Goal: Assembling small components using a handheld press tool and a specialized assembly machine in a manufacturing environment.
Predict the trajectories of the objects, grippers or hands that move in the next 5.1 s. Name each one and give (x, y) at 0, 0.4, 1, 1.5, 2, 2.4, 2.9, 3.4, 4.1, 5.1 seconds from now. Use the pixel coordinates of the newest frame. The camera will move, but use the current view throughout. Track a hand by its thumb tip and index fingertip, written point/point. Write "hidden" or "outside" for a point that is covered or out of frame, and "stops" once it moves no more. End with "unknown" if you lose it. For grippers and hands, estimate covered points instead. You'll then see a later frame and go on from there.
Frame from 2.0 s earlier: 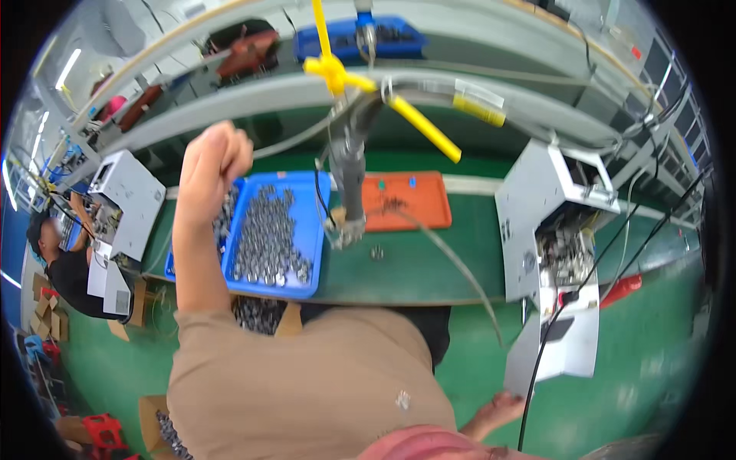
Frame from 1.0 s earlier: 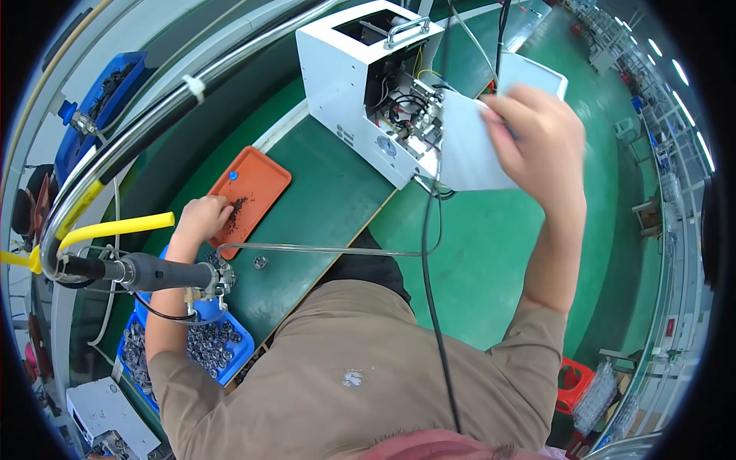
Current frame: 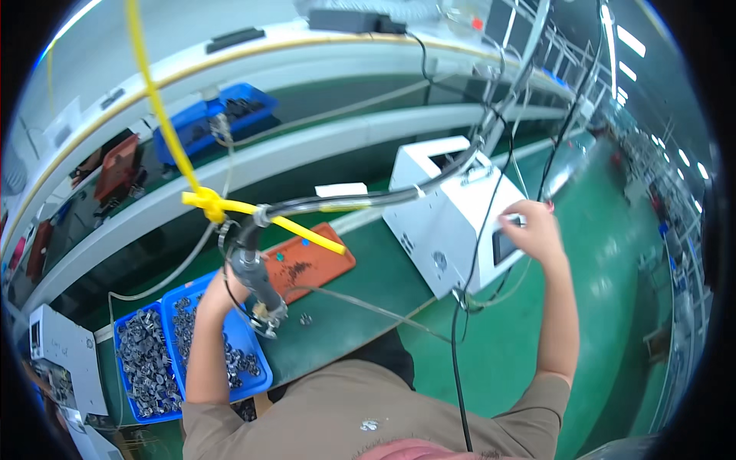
gray pneumatic screwdriver: (255, 279) (255, 279) (265, 270) (300, 269) (303, 256) (307, 273) (385, 262) (386, 256) (392, 262) (393, 253)
left hand: (257, 271)/(262, 262) (241, 324)/(238, 314) (290, 332)/(264, 300) (304, 332)/(292, 308) (296, 318)/(283, 295) (317, 338)/(300, 303) (299, 334)/(297, 323) (313, 334)/(310, 323) stops
right hand: (506, 223)/(508, 211) (308, 7)/(303, 7) (457, 117)/(451, 89) (345, 340)/(335, 323) (300, 329)/(320, 248) (282, 292)/(280, 266) (357, 262)/(328, 246) (357, 252)/(325, 241) (362, 272)/(327, 252) (364, 259)/(328, 248)

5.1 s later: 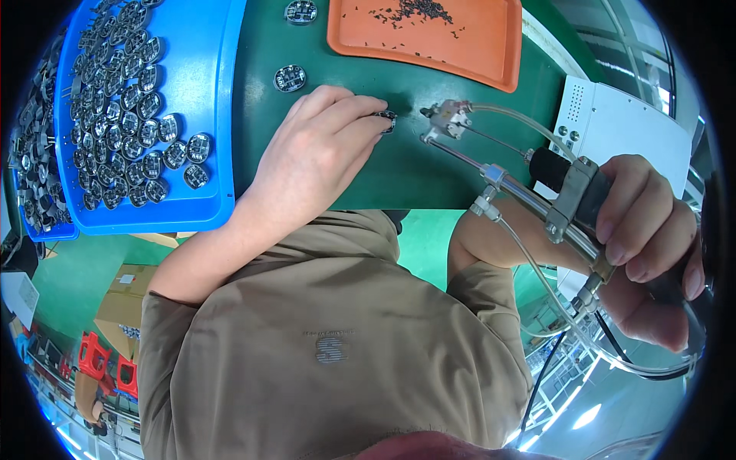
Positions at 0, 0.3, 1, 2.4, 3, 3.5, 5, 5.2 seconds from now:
gray pneumatic screwdriver: (592, 198) (593, 196) (593, 201) (612, 221) (634, 265) (624, 291) (624, 392) (625, 392)
right hand: (653, 362)/(685, 295) (651, 363)/(684, 292) (646, 370)/(685, 297) (651, 386)/(689, 315) unknown

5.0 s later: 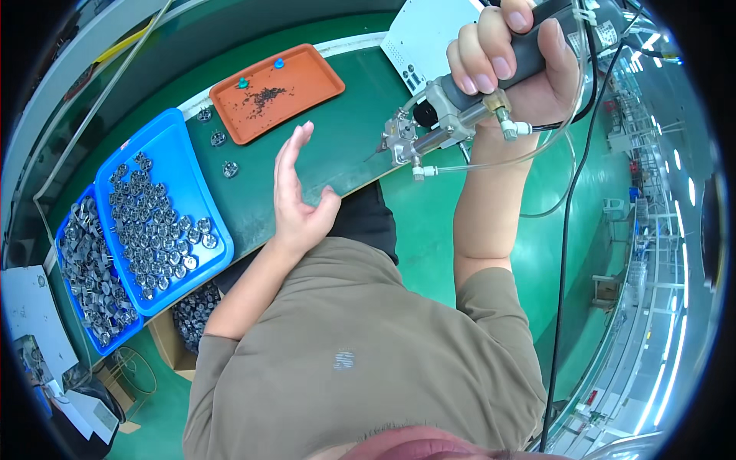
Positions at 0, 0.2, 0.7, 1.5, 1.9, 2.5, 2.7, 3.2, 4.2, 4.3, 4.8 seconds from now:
white hinged machine cover: (434, 11) (434, 11) (434, 11) (481, 91) (479, 92) (549, 189) (535, 194) (513, 200) (533, 179) (534, 182) (527, 184)
gray pneumatic screwdriver: (489, 80) (490, 78) (349, 22) (241, 57) stops
left hand: (323, 189)/(300, 127) (331, 186)/(315, 118) (366, 144)/(350, 84) (301, 213)/(284, 203) (485, 151)/(474, 84) (501, 192)/(515, 200) (499, 112)/(522, 118) (502, 83)/(521, 87) (506, 96)/(520, 89) (512, 98)/(522, 91) (511, 106)/(524, 99)
right hand: (565, 24)/(527, 10) (560, 30)/(522, 18) (421, 63)/(410, 0) (559, 97)/(561, 85) (549, 78)/(547, 71) (567, 176)/(554, 150) (558, 209)/(547, 178) (529, 225)/(517, 198) (527, 230)/(516, 209) (524, 231)/(514, 211) (530, 232)/(530, 226)

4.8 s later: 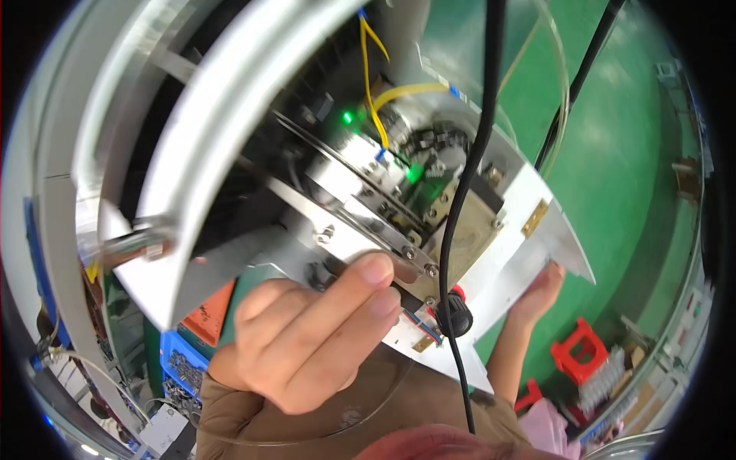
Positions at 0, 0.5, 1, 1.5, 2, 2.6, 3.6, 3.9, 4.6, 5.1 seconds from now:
thin metal screwdriver bit: hidden hidden hidden hidden hidden (465, 190) (465, 176) (462, 174) (517, 159) (575, 200)
left hand: (356, 306)/(373, 288) (335, 259)/(361, 228) (375, 236)/(401, 198) (368, 241)/(362, 231) (366, 224)/(386, 218) (343, 253)/(363, 242) (345, 254)/(363, 242) (341, 254)/(361, 245) (326, 269)/(361, 247) (349, 236)/(392, 214)
right hand: (552, 267)/(555, 247) (625, 369)/(646, 383) unknown

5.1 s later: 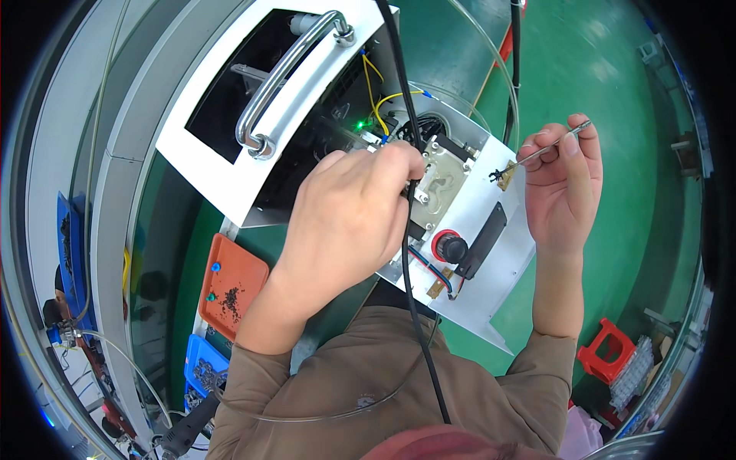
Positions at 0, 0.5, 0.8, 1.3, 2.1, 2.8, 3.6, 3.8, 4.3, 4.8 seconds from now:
white hinged machine cover: (495, 264) (495, 264) (495, 264) (495, 264) (495, 264) (495, 264) (551, 269) (546, 221) (546, 224) (484, 288)
gray pneumatic screwdriver: (191, 426) (191, 426) (191, 426) (191, 426) (191, 426) (191, 426) (191, 426) (191, 426) (191, 426) (180, 407)
thin metal screwdriver bit: (543, 149) (573, 205) (434, 267) hidden hidden hidden hidden hidden hidden hidden
left hand: (377, 193)/(406, 168) (418, 256)/(420, 206) (383, 326)/(375, 289) (245, 268)/(246, 265) (269, 319)/(258, 307) (356, 389)/(315, 340) (367, 410)/(382, 393) (365, 413)/(363, 381) (273, 411)/(272, 409) (255, 371)/(233, 355)
right hand: (574, 141)/(568, 113) (617, 200)/(610, 151) (482, 276)/(470, 210) (217, 375)/(190, 356) unknown

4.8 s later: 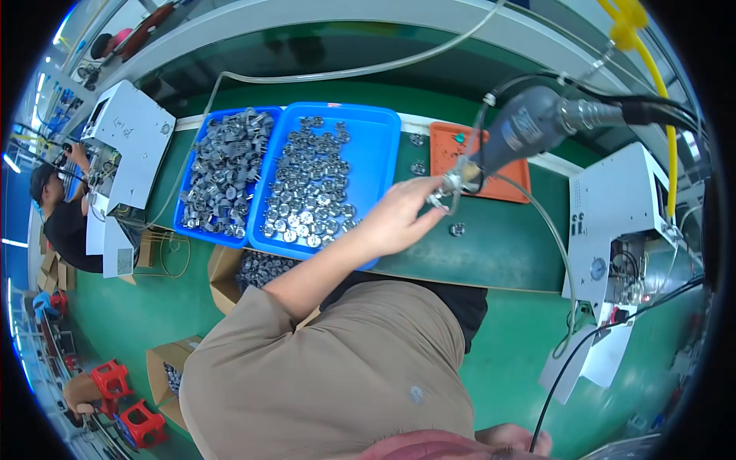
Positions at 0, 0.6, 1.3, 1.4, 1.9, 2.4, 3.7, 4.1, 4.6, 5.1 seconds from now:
gray pneumatic screwdriver: (512, 138) (518, 160) (602, 199) (599, 197) (592, 218) (605, 207) (600, 199) (596, 205) (600, 211) (602, 215)
left hand: (431, 215)/(432, 181) (446, 244)/(454, 192) (437, 247)/(448, 230) stops
right hand: (529, 429)/(543, 422) (483, 168)/(504, 141) (626, 180)/(611, 140) (625, 177)/(608, 142) (593, 203)/(587, 161) (634, 186)/(610, 149) (621, 173)/(596, 137) (618, 183)/(591, 152) (618, 199)/(594, 159) (616, 203)/(591, 164)

